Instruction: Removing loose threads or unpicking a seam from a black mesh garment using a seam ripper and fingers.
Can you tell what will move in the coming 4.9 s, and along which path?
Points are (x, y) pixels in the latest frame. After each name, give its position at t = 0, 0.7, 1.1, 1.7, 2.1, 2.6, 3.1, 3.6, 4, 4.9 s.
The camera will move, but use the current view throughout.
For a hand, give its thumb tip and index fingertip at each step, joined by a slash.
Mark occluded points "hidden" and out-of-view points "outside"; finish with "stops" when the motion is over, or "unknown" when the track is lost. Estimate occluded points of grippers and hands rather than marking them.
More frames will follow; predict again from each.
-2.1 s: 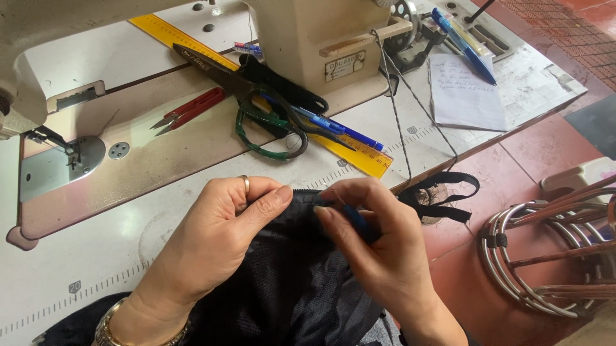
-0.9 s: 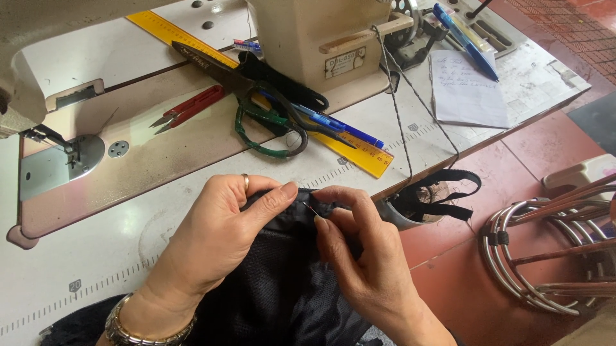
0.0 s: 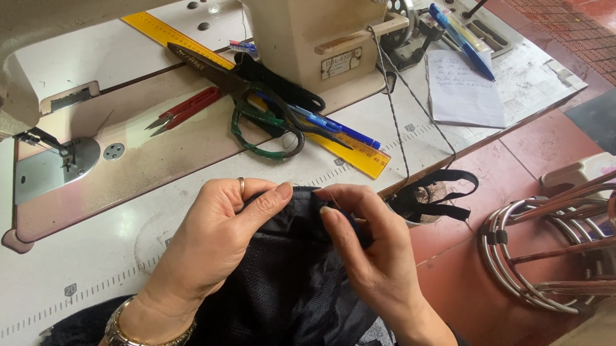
black mesh garment: (284, 284) (280, 284) (285, 283) (287, 284) (287, 282) (283, 277) (287, 287) (304, 283) (299, 280) (293, 284)
blue-handled seam ripper: (348, 218) (338, 225) (339, 219) (340, 209) (369, 215) (435, 201) (437, 213) (407, 222) hidden hidden
left hand: (295, 188)/(281, 229) (294, 189)/(263, 230) (301, 193)/(280, 235) (298, 187)/(278, 233) (288, 184)/(249, 220) (259, 182)/(266, 210) (273, 200)/(282, 196) (292, 189)/(272, 218) (282, 183)/(271, 218) (286, 187)/(278, 216)
right hand: (329, 212)/(321, 197) (320, 216)/(310, 199) (354, 192)/(335, 185) (297, 208)/(300, 190) (328, 210)/(335, 210) (411, 192)/(412, 192) (394, 214)/(386, 182) (374, 214)/(381, 218) (373, 202)/(350, 170) (346, 188)/(329, 174)

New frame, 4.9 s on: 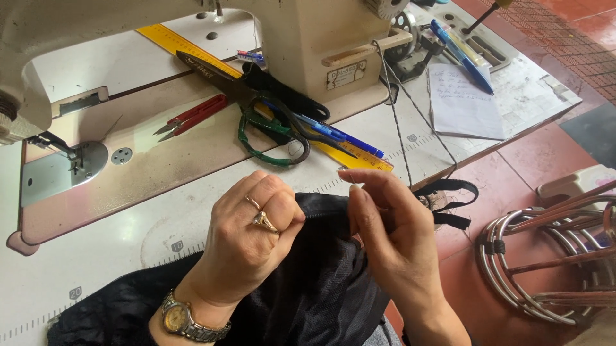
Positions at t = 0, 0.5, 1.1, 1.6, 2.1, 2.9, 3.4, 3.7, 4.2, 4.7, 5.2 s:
black mesh garment: (303, 286) (309, 283) (304, 282) (291, 295) (282, 308) (285, 303) (255, 333) (269, 327) (258, 334) (267, 308) (300, 294)
blue-handled seam ripper: hidden hidden hidden (323, 218) (346, 223) (337, 219) (377, 200) (390, 209) (370, 197) (471, 196) (393, 236)
left hand: (296, 192)/(289, 220) (293, 191)/(285, 220) (289, 187)/(288, 224) (298, 189)/(290, 219) (281, 190)/(287, 219) (295, 191)/(286, 221) (294, 191)/(292, 211) (299, 188)/(298, 210) (299, 190)/(298, 211) (269, 190)/(263, 219) (307, 214)/(295, 209)

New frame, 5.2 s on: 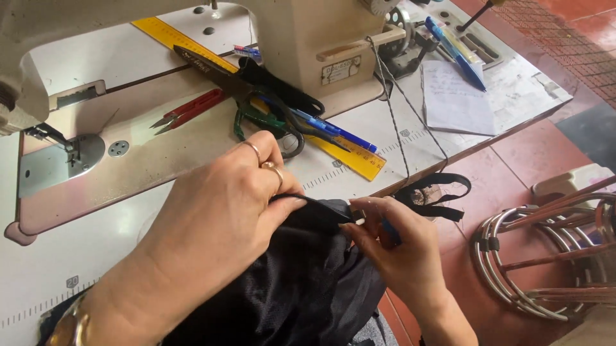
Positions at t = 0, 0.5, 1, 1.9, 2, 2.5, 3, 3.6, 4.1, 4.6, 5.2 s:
black mesh garment: (296, 284) (302, 289) (294, 277) (275, 283) (275, 283) (278, 284) (283, 279) (287, 283) (289, 284) (293, 283) (234, 292)
blue-handled seam ripper: (387, 227) (390, 223) (402, 180) (309, 215) (308, 215) (318, 207) (348, 208) (350, 219) (361, 213) (465, 202) (345, 239)
left hand: (302, 206)/(291, 201) (265, 232)/(300, 232) (286, 190)/(295, 212) (288, 190)/(284, 229) (288, 190)/(283, 230) (287, 192)/(282, 234) (288, 194)/(267, 232) (291, 193)/(292, 226) (285, 196)/(271, 229) (261, 204)/(276, 199) (245, 209)/(248, 193)
right hand: (344, 229)/(353, 209) (370, 225)/(364, 233) (375, 175)/(369, 183) (311, 221)/(306, 199) (311, 221)/(306, 199) (323, 212)/(312, 196) (318, 202)/(329, 207) (310, 211)/(315, 205) (349, 207)/(346, 209) (413, 202)/(427, 209) (308, 246)/(322, 242)

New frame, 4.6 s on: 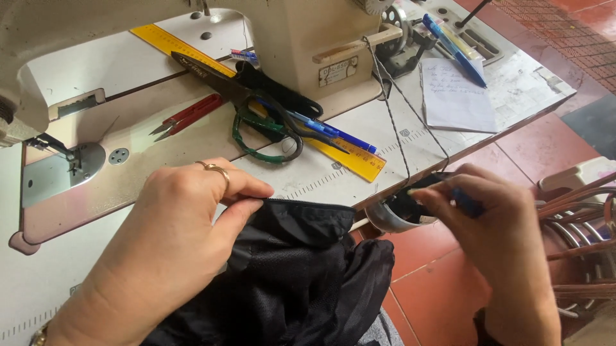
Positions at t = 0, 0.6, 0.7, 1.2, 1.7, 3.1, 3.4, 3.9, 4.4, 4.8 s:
black mesh garment: (287, 284) (224, 294) (241, 283) (265, 277) (259, 281) (269, 281) (273, 281) (273, 280) (277, 283) (287, 280)
blue-handled seam ripper: (464, 200) (339, 239) (360, 192) (323, 198) (289, 204) (312, 191) (385, 168) (336, 188) (402, 181) (396, 220)
left hand: (254, 203)/(269, 198) (236, 209)/(237, 193) (222, 179)/(230, 168) (262, 190)/(269, 191) (258, 199)/(259, 215) (255, 200)/(250, 227) (263, 197)/(253, 222) (263, 195)/(248, 223) (251, 193)/(246, 218) (283, 197)/(289, 186)
right hand: (411, 200)/(425, 207) (301, 246)/(315, 243) (327, 198)/(336, 203) (332, 196)/(305, 179) (294, 211)/(290, 190) (286, 186)/(292, 190) (342, 163)/(348, 167) (294, 195)/(304, 193) (382, 180)/(381, 187) (365, 221)/(363, 201)

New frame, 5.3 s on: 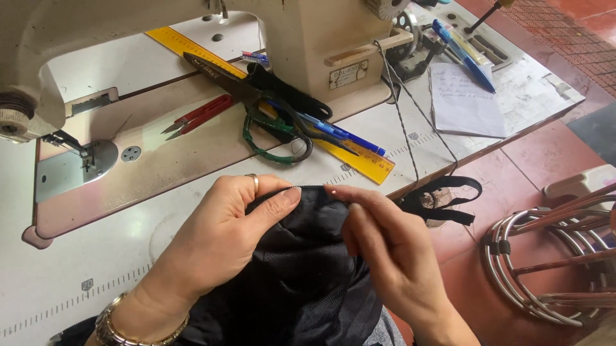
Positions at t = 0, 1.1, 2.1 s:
blue-handled seam ripper: hidden (355, 214) (414, 193)
left hand: (302, 191)/(306, 226) (305, 197)/(303, 229) (296, 192)/(291, 227)
right hand: (358, 209)/(329, 189) (318, 207)/(323, 200) (376, 184)/(387, 192)

